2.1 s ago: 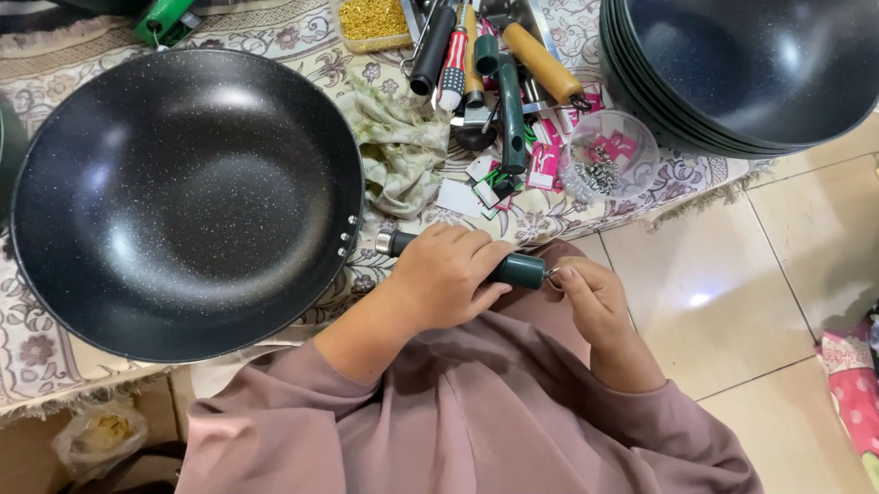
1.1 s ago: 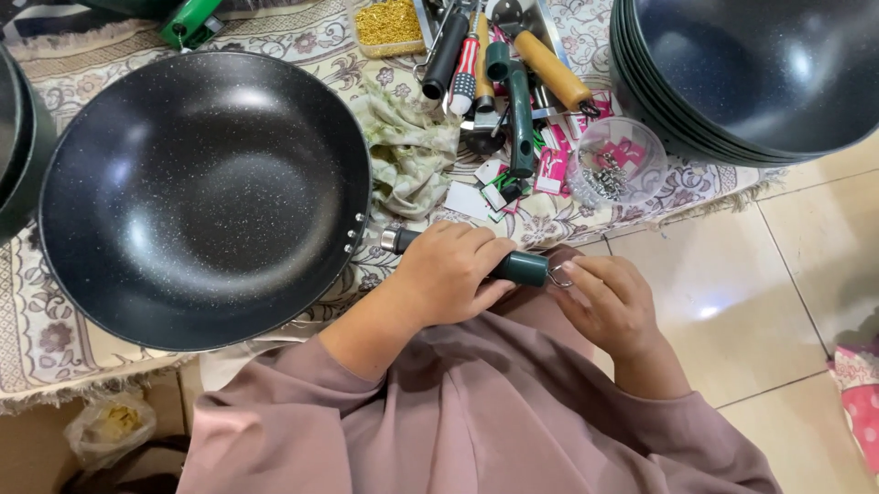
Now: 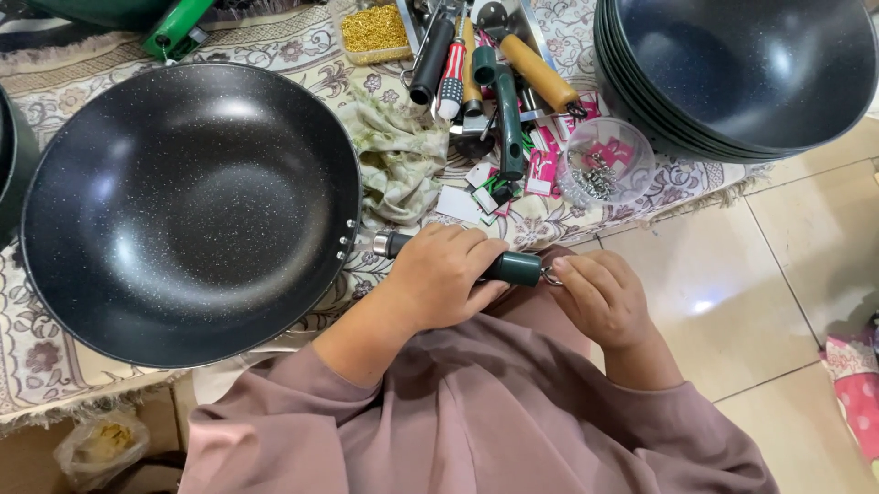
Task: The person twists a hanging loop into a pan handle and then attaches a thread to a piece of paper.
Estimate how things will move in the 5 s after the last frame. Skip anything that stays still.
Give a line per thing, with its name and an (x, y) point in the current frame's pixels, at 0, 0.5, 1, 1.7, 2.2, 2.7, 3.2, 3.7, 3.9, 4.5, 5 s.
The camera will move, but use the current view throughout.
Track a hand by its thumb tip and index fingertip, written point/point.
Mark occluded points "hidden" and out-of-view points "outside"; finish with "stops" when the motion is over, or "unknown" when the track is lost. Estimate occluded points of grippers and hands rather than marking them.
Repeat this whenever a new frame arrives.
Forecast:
right hand: (549, 280)/(553, 262) (547, 283)/(548, 250) (565, 256)/(551, 286) (549, 283)/(551, 266) (546, 289)/(556, 267) (550, 274)/(548, 275) (526, 293)/(535, 263) (517, 288)/(523, 255) (516, 287)/(526, 254) (549, 281)/(546, 267) (557, 293)/(567, 270)

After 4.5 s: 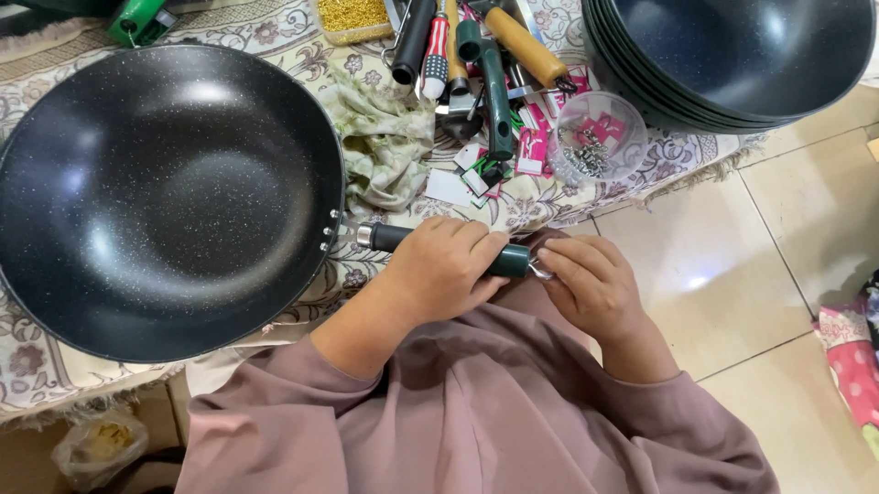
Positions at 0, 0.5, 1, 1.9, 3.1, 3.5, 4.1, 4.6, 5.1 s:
right hand: (540, 270)/(537, 255) (549, 281)/(558, 258) (548, 260)/(542, 266) (544, 264)/(542, 263) (541, 275)/(544, 252) (553, 262)/(548, 251) (544, 263)/(539, 263) (537, 277)/(544, 256) (538, 271)/(537, 256)

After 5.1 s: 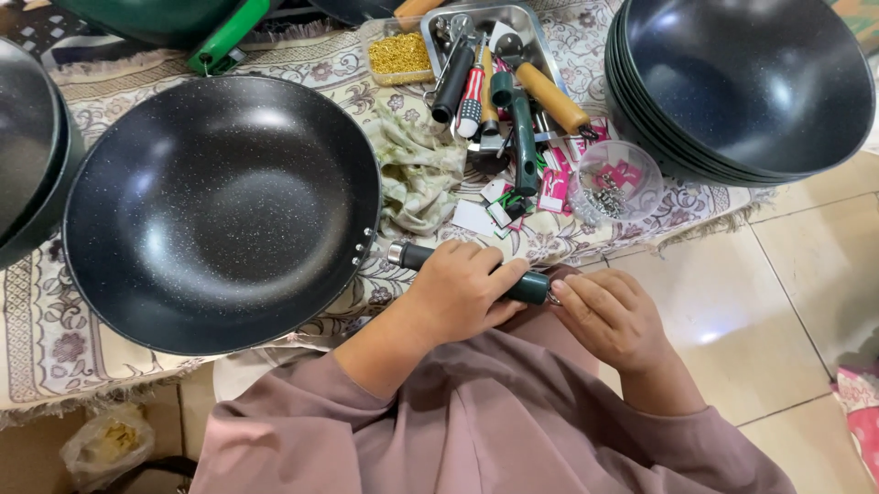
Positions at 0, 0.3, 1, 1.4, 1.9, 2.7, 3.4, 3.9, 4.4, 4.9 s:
right hand: (552, 301)/(552, 287) (549, 305)/(552, 281) (552, 308)/(560, 284) (552, 298)/(553, 284) (549, 302)/(550, 284) (549, 300)/(542, 288) (545, 303)/(548, 281) (579, 292)/(550, 292) (549, 300)/(553, 303) (551, 303)/(558, 280)

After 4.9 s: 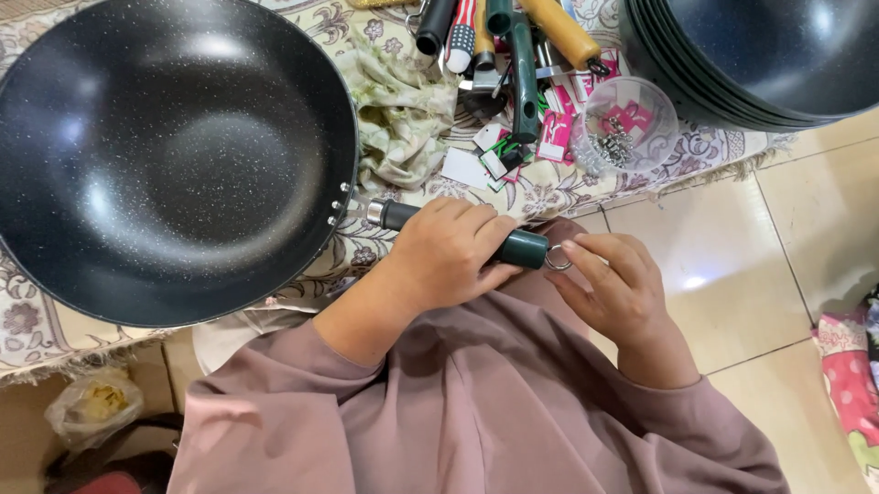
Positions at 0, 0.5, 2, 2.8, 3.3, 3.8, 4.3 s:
right hand: (552, 268)/(562, 243) (551, 268)/(561, 235) (550, 266)/(556, 248) (545, 272)/(557, 234) (535, 270)/(543, 233) (544, 252)/(542, 244) (545, 261)/(551, 248)

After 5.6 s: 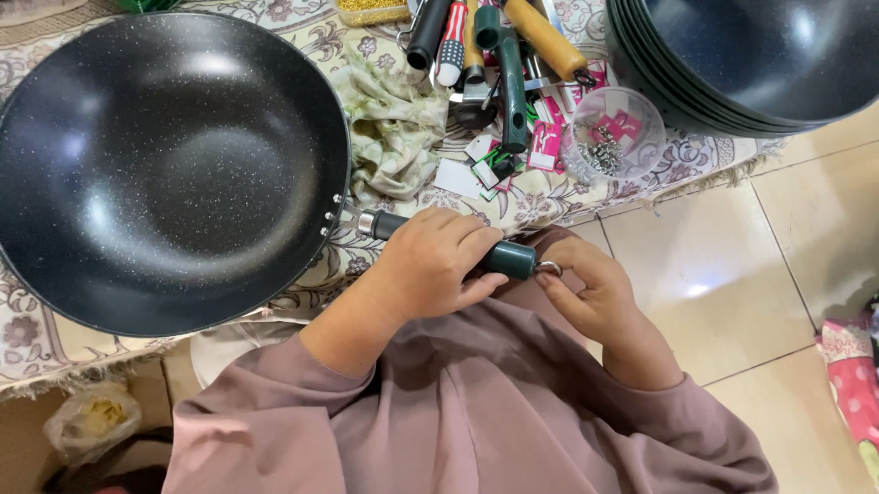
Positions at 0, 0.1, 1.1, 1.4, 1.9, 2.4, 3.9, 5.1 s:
black speckled pan with dark green handle: (172, 174) (172, 171) (173, 171) (174, 172) (175, 176) (173, 178) (171, 186) (191, 201)
left hand: (506, 275)/(498, 232) (507, 275)/(499, 233) (509, 275)/(502, 233) (510, 274)/(504, 233) (511, 273)/(503, 233) (509, 277)/(505, 236) (520, 281)/(502, 244) (467, 267)/(434, 231)
right hand: (538, 275)/(539, 271) (538, 283)/(551, 250) (555, 264)/(543, 255) (541, 278)/(551, 257) (542, 277)/(545, 254) (534, 282)/(542, 256) (544, 274)/(545, 266) (498, 276)/(524, 237)

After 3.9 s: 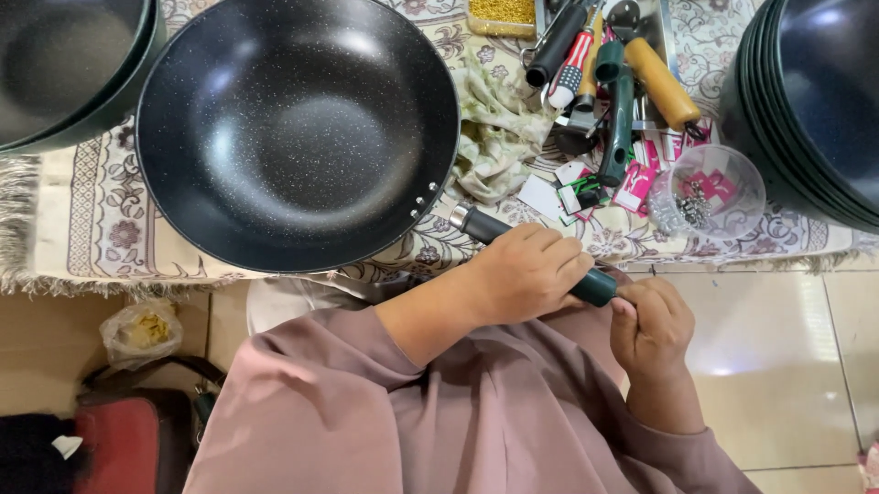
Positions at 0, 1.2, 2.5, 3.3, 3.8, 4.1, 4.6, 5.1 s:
metal hanging loop: (619, 296) hidden (640, 305) (642, 307) (631, 303) (629, 302) (625, 289) (621, 291)
black speckled pan with dark green handle: (298, 132) (306, 150) (301, 150) (300, 155) (300, 149) (304, 146) (298, 145) (307, 141)
left hand: (594, 300)/(583, 260) (539, 275)/(517, 232) (556, 281)/(548, 232) (591, 297)/(611, 254) (592, 295)/(615, 248) (594, 293)/(618, 247) (591, 290)/(590, 242) (558, 279)/(547, 220)
right hand: (616, 300)/(614, 293) (569, 291)/(606, 259) (610, 302)/(616, 275) (621, 295)/(607, 283) (657, 290)/(619, 320) (640, 288)/(618, 319) (629, 279)/(614, 305) (634, 283)/(615, 314)

